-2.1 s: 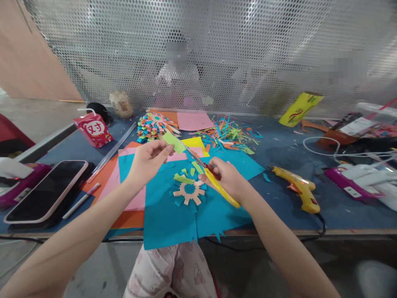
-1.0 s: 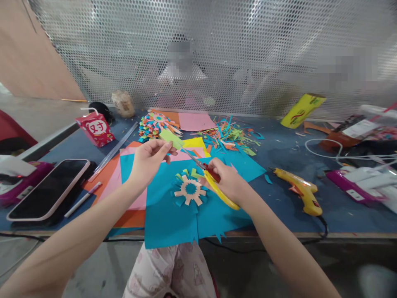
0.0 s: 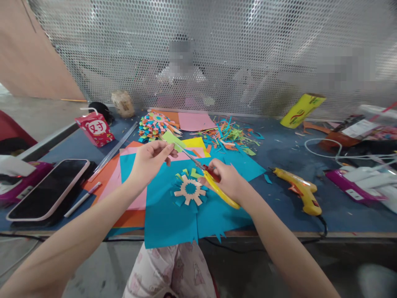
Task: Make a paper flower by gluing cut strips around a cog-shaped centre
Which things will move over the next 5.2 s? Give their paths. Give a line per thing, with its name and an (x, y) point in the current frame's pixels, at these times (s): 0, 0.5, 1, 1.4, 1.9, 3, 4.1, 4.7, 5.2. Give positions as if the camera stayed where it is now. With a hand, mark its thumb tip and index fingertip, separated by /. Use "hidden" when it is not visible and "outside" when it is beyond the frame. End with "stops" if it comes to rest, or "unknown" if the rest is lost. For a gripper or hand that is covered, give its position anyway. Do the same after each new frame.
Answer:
scissors with yellow and red handles: (210, 175) (209, 175) (209, 174) (209, 174) (209, 174) (235, 174) (228, 173) stops
light green paper strip: (174, 141) (175, 142) (176, 143) (177, 145) (180, 148) (171, 164) (171, 164) (172, 164) (185, 168)
left hand: (176, 144)/(174, 153) (177, 145)/(175, 154) (180, 146)/(176, 155) (180, 147)/(178, 157) (183, 151)/(180, 160) (171, 167)/(163, 176) (167, 161)/(164, 162) (171, 163)/(173, 152) (188, 171)/(187, 167)
right hand: (195, 177)/(212, 175) (194, 179)/(211, 175) (194, 178)/(209, 176) (195, 178)/(208, 175) (192, 177)/(206, 174) (221, 170)/(227, 165) (229, 149)/(226, 148) (186, 151)/(181, 150) (199, 176)/(193, 170)

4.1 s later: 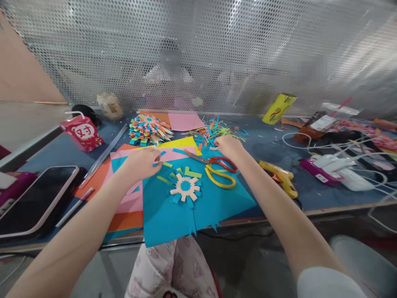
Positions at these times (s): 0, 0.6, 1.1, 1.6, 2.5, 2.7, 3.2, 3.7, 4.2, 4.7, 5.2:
scissors with yellow and red handles: (213, 167) (213, 167) (213, 167) (213, 167) (213, 166) (211, 163) (213, 156) (201, 172) (196, 174) stops
light green paper strip: (165, 164) (165, 164) (179, 167) (171, 163) (169, 144) (167, 144) (154, 135) (156, 136) (161, 140) (163, 141) (165, 143)
left hand: (161, 161)/(158, 162) (165, 163)/(166, 152) (182, 169)/(181, 165) (181, 166)/(180, 167) (174, 152)/(169, 151) (172, 149)/(167, 150) (161, 139)/(157, 142) (163, 139)/(156, 146) (165, 145)/(161, 151) (166, 145)/(163, 151) (169, 147)/(165, 153)
right hand: (219, 147)/(216, 146) (179, 151)/(174, 150) (193, 173)/(187, 169) (187, 165)/(181, 153) (220, 175)/(215, 167) (219, 173)/(217, 168) (210, 169)/(213, 158) (188, 191)/(205, 160) (184, 190)/(197, 163) stops

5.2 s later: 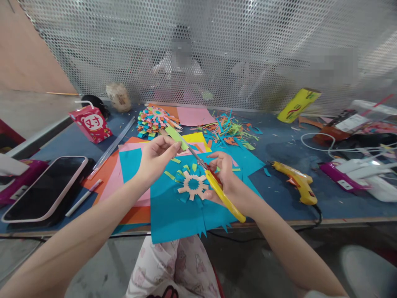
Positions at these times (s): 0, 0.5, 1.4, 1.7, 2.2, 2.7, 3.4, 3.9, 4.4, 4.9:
scissors with yellow and red handles: (211, 175) (212, 176) (210, 175) (211, 176) (212, 176) (215, 177) (224, 167) (255, 154) (233, 172) (230, 179)
light green paper strip: (176, 138) (177, 139) (178, 140) (179, 142) (181, 144) (183, 145) (186, 149) (179, 163) (180, 161) (178, 158)
left hand: (181, 143)/(175, 148) (182, 143)/(176, 148) (183, 145)/(177, 151) (185, 147)/(177, 153) (187, 149)/(178, 155) (191, 151)/(181, 158) (193, 154)/(184, 159) (177, 159)/(174, 162) (186, 164)/(187, 154) (181, 161)/(185, 150)
right hand: (197, 191)/(207, 161) (196, 194)/(210, 161) (194, 192)/(211, 158) (195, 190)/(209, 159) (194, 189)/(212, 159) (196, 190)/(212, 158) (206, 170)/(224, 152) (237, 146)/(255, 138) (228, 173)/(236, 153) (281, 170)/(308, 176)

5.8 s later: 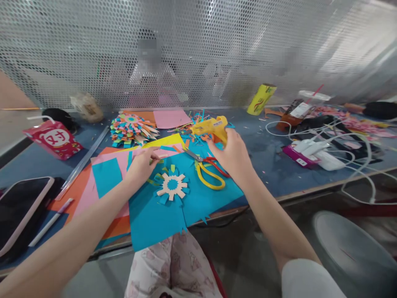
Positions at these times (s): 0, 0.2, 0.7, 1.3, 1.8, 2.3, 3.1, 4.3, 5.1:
yellow hot glue gun: (213, 127) (196, 120) (188, 137) (186, 142) (188, 142) (185, 143) stops
light green paper strip: (158, 161) (155, 157) (160, 154) (148, 153) (149, 151) (151, 152) stops
left hand: (158, 160)/(160, 149) (156, 156)/(159, 148) (156, 151)/(154, 150) (151, 150)/(146, 150) (152, 152)/(146, 148) stops
right hand: (209, 140)/(219, 130) (193, 136)/(204, 126) (188, 149)/(194, 140) (186, 152)/(194, 144) (187, 153)/(195, 143) (187, 153)/(193, 143) (187, 153)/(191, 142) (188, 152)/(189, 144) (192, 151)/(191, 145)

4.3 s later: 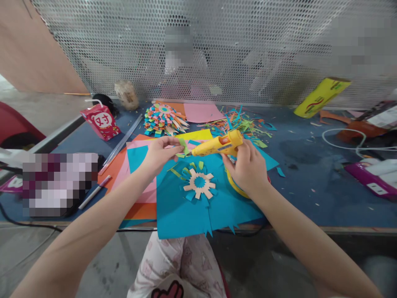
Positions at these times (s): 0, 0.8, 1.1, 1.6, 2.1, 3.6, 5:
yellow hot glue gun: (222, 144) (224, 144) (225, 143) (219, 146) (220, 145) (288, 162) (289, 165)
light green paper strip: (182, 147) (182, 147) (181, 147) (183, 148) (183, 148) (183, 148) (171, 134)
paper flower with cog-shaped centre: (199, 182) (199, 182) (199, 182) (199, 182) (199, 182) (199, 182) (208, 152)
left hand: (185, 148)/(181, 143) (184, 147)/(180, 142) (182, 146)/(178, 142) (187, 149)/(180, 145) (185, 148)/(180, 144) (185, 147)/(178, 141) (174, 134)/(168, 134)
right hand: (224, 152)/(228, 143) (228, 151)/(230, 144) (227, 151)/(231, 143) (225, 153)/(225, 144) (226, 153)/(226, 145) (284, 162)/(304, 166) (218, 147)/(226, 141)

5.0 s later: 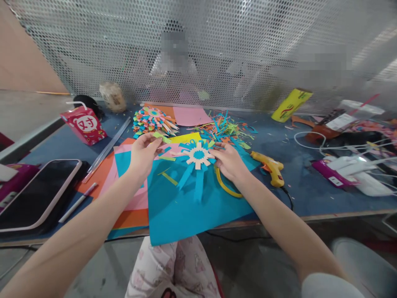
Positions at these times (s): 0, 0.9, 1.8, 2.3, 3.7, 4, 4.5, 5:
light green paper strip: (162, 137) (181, 151) (180, 150) (184, 162) (178, 167) (180, 165) (189, 136) (188, 177)
paper flower with cog-shaped centre: (198, 155) (198, 163) (199, 162) (211, 154) (200, 162) (203, 157) stops
left hand: (165, 138)/(158, 137) (185, 155)/(176, 149) (187, 152)/(177, 151) (182, 145)/(185, 151) (188, 163)/(183, 154) (185, 157)/(182, 152) (174, 139)/(175, 162) (185, 148)/(185, 157)
right hand: (207, 149)/(215, 143) (206, 158)/(211, 147) (207, 156)/(213, 147) (213, 175)/(220, 179) (202, 192)/(203, 195) (208, 182)/(206, 188) (211, 152)/(219, 144) (213, 160)/(213, 159)

